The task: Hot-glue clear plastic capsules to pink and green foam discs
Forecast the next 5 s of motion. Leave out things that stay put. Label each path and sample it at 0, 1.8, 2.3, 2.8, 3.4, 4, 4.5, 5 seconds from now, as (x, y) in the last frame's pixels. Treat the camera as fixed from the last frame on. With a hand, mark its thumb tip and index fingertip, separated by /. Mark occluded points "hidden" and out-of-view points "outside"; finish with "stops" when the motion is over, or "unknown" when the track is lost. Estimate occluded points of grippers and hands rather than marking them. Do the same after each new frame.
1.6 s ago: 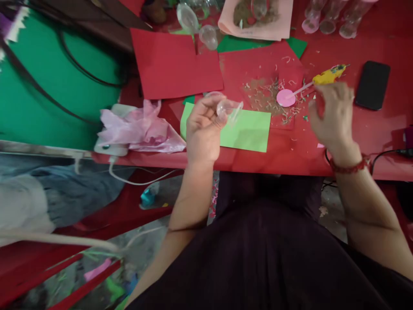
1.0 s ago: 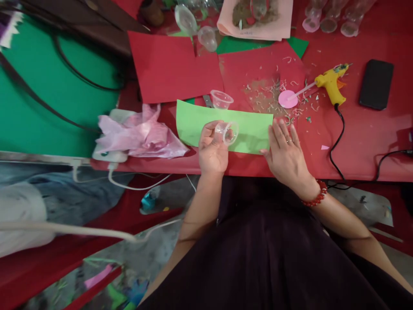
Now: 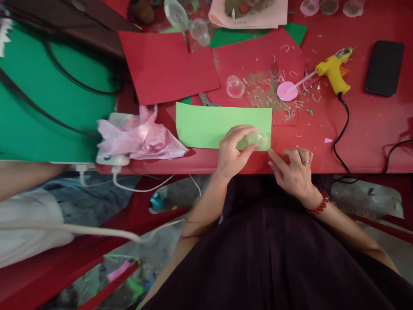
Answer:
clear plastic capsule cup: (258, 139) hidden (261, 139) (259, 141) (263, 137) (254, 134) (278, 48) (274, 64)
light green foam sheet: (223, 126) (223, 126) (223, 126) (223, 126) (225, 126) (146, 56) outside (265, 9)
right hand: (272, 163)/(267, 152) (285, 156)/(280, 159) (285, 156)/(280, 159) (278, 149)/(275, 146) (264, 141)/(261, 127) (276, 136)/(276, 122) (291, 52)/(295, 71) (284, 66)/(289, 83)

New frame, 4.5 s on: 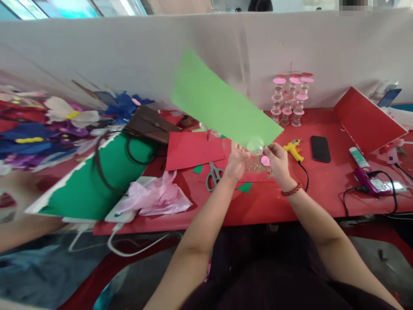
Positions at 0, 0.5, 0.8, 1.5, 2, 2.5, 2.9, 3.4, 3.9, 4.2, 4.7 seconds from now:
clear plastic capsule cup: (256, 146) (255, 150) (253, 151) (251, 152) (250, 152) (199, 135) (186, 142) (221, 141) (230, 146) stops
light green foam sheet: (223, 103) (249, 132) (244, 127) (236, 122) (236, 116) (172, 99) (152, 105) (203, 116) (217, 119) stops
grey-handled scissors: (214, 175) (214, 175) (214, 175) (214, 175) (214, 175) (214, 175) (224, 175) (256, 155) (252, 156) stops
left hand: (250, 150)/(244, 140) (255, 153)/(251, 143) (251, 152)/(247, 142) (252, 153)/(242, 141) (256, 153)/(244, 139) (202, 129)/(181, 116) (188, 137)/(173, 134) (221, 137)/(213, 136) (230, 142)/(223, 138) (230, 142)/(223, 135) (229, 143)/(223, 134)
right hand: (262, 146)/(267, 152) (261, 150)/(266, 156) (259, 151)/(262, 157) (258, 156)/(260, 161) (257, 155)/(259, 160) (222, 175)/(222, 173) (220, 176)/(223, 169) (250, 161)/(251, 157) (246, 162)/(248, 159) (248, 164)/(249, 161) (247, 165)/(249, 164)

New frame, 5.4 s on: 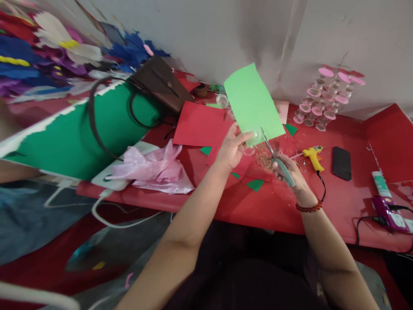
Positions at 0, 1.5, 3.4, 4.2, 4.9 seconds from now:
clear plastic capsule cup: (252, 136) (260, 142) (231, 146) (226, 134) (285, 146)
light green foam sheet: (253, 105) (280, 115) (278, 110) (236, 118) (236, 118)
grey-handled scissors: (275, 158) (279, 156) (258, 158) (222, 169) (222, 169)
small light green foam piece: hidden hidden hidden (229, 137) (287, 147)
left hand: (254, 133)/(246, 123) (261, 141)/(254, 127) (227, 152)/(231, 123) (228, 137)/(225, 126) (288, 154)/(280, 140)
right hand: (269, 163)/(269, 161) (276, 162)/(273, 158) (251, 167)/(249, 159) (242, 159)/(239, 163) (290, 150)/(288, 158)

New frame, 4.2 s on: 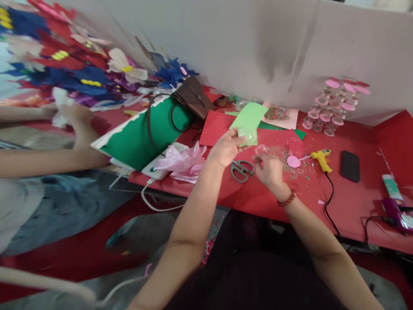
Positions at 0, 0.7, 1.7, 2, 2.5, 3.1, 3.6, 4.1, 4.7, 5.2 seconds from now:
clear plastic capsule cup: (245, 135) (294, 148) (293, 150) (294, 150) (293, 152) (296, 157) (294, 159) (284, 158) (291, 159) (293, 156)
small light green foam piece: (248, 138) (299, 147) (299, 150) (299, 150) (300, 151) (304, 150) (301, 153) (291, 153) (298, 153) (302, 151)
left hand: (247, 137)/(244, 130) (297, 154)/(289, 142) (290, 142)/(286, 141) (280, 137)/(279, 146) (293, 150)/(289, 145) (296, 160)/(297, 159) (299, 155)/(295, 151) (284, 149)/(290, 151) (293, 149)/(292, 151) (293, 153)/(291, 150)
right hand: (256, 158)/(253, 162) (298, 151)/(296, 158) (301, 151)/(298, 158) (301, 151)/(299, 159) (302, 151)/(296, 160) (304, 150)/(294, 156) (296, 155)/(294, 151) (304, 153)/(303, 153) (298, 154)/(296, 155) (303, 152)/(298, 156)

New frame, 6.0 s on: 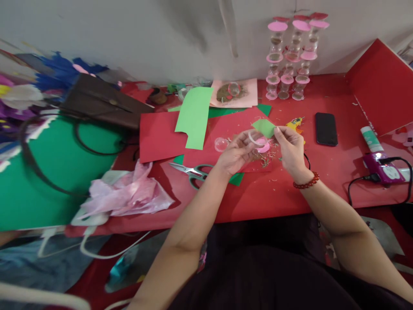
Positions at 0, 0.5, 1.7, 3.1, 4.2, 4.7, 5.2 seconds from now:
clear plastic capsule cup: (256, 139) (256, 139) (233, 126) (261, 143) (259, 143) (255, 140) (249, 138)
small light green foam piece: (264, 128) (269, 122) (245, 180) stops
left hand: (258, 144)/(255, 132) (257, 143)/(251, 130) (226, 122)/(229, 118) (261, 150)/(257, 135) (257, 142)/(258, 134) (250, 135)/(253, 135) (244, 128)/(248, 136)
right hand: (273, 126)/(271, 133) (279, 123)/(275, 130) (247, 171)/(251, 174) (262, 137)/(269, 148) (263, 138)/(269, 147) (261, 130)/(265, 140) (259, 139)/(258, 140)

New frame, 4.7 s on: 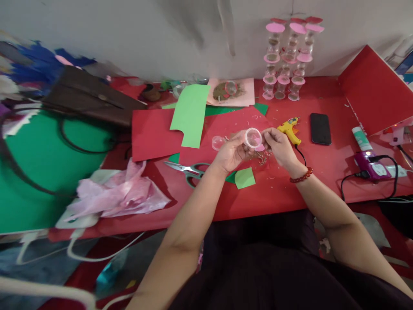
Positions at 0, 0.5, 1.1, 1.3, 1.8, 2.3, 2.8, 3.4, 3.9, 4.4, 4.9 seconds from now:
clear plastic capsule cup: (253, 139) (247, 137) (257, 151) (258, 152) (249, 143) (259, 147) (262, 148) (253, 139) (262, 146) (256, 139) (259, 145)
left hand: (248, 133)/(251, 134) (242, 127)/(246, 134) unknown
right hand: (259, 129)/(263, 139) (257, 137)/(256, 139) (260, 140)/(253, 145) (259, 137)/(259, 145) (261, 132)/(265, 140) (260, 137)/(257, 142) (266, 130)/(266, 138) (265, 130)/(264, 133) (263, 135)/(261, 141) (270, 127)/(270, 133) (261, 137)/(260, 142)

